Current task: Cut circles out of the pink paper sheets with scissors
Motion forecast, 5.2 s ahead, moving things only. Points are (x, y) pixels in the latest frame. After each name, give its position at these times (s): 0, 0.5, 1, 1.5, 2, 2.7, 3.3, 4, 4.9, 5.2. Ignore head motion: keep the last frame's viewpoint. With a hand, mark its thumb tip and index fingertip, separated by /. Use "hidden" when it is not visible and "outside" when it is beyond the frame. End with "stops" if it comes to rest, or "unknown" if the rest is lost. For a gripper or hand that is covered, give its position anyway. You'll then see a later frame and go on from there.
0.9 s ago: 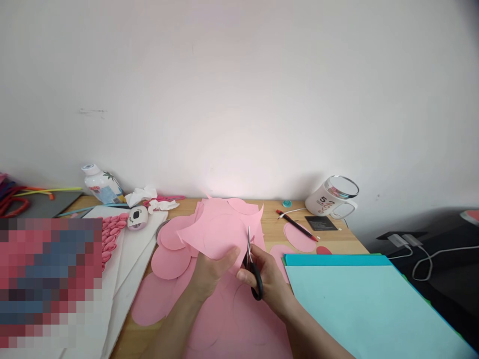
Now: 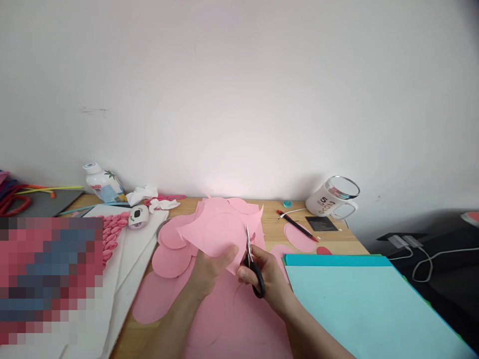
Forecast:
left hand: (240, 245)/(240, 241) (237, 245)/(235, 235) (241, 249)/(237, 237) (240, 247)/(235, 230) (236, 246)/(235, 235) (239, 249)/(235, 231) (238, 250)/(235, 231) (237, 251)/(234, 234) (229, 242)/(230, 233) (255, 294)/(251, 262)

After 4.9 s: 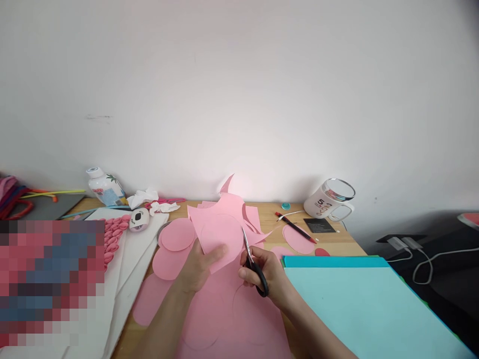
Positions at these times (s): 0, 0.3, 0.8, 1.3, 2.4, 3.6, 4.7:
left hand: (229, 244)/(229, 235) (252, 293)/(250, 263) (237, 244)/(233, 238) (240, 248)/(236, 239) (238, 249)/(233, 235) (233, 242)/(230, 234) (242, 250)/(237, 240)
right hand: (235, 271)/(245, 268) (238, 264)/(245, 270) (236, 264)/(244, 265) (237, 267)/(241, 262) (238, 263)/(245, 265) (239, 262)/(246, 271) (236, 268)/(244, 267)

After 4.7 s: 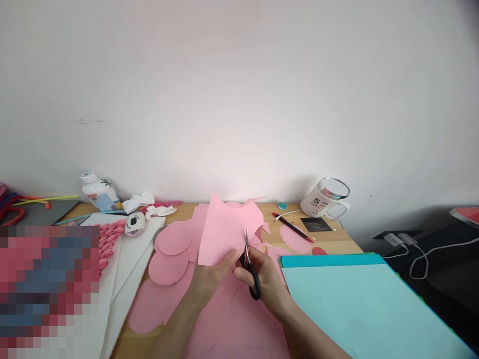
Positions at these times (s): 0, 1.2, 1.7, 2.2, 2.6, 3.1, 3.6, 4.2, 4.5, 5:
left hand: (238, 253)/(234, 242) (233, 250)/(233, 245) (237, 251)/(238, 254) (237, 253)/(235, 242) (235, 251)/(234, 251) (234, 248)/(234, 249) (235, 248)/(232, 258) (237, 255)/(237, 243) stops

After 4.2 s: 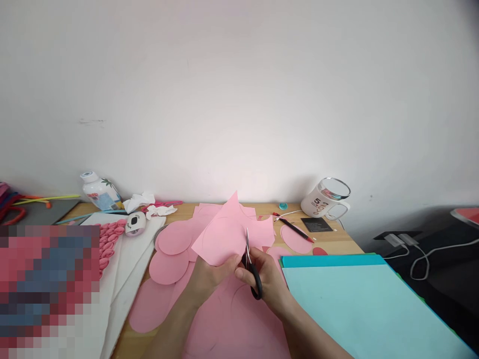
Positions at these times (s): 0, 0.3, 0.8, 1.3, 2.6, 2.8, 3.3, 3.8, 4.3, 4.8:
left hand: (238, 255)/(238, 243) (238, 254)/(238, 243) (236, 254)/(236, 244) (237, 253)/(237, 251) (236, 251)/(233, 244) (235, 251)/(235, 244) (236, 253)/(234, 245) (235, 253)/(232, 249) (233, 251)/(229, 249) (228, 244)/(223, 256)
right hand: (233, 275)/(242, 269) (232, 275)/(242, 270) (233, 269)/(240, 270) (232, 271)/(240, 271) (235, 268)/(230, 259) (235, 270)/(229, 251) (234, 273)/(242, 270) (235, 269)/(242, 271) stops

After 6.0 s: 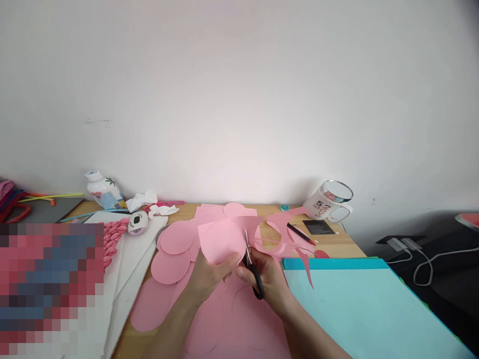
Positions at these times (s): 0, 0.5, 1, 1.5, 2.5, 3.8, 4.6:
right hand: (236, 272)/(238, 270) (236, 269)/(240, 270) (237, 268)/(243, 274) (235, 271)/(244, 278) (231, 272)/(237, 277) (236, 270)/(241, 273) (236, 267)/(242, 273)

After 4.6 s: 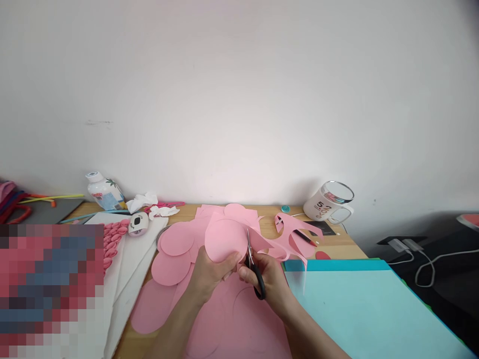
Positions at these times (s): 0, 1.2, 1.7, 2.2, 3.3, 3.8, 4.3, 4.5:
right hand: (237, 268)/(242, 274) (235, 270)/(251, 271) (238, 271)/(239, 265) (238, 268)/(239, 270) (238, 270)/(246, 269) unknown

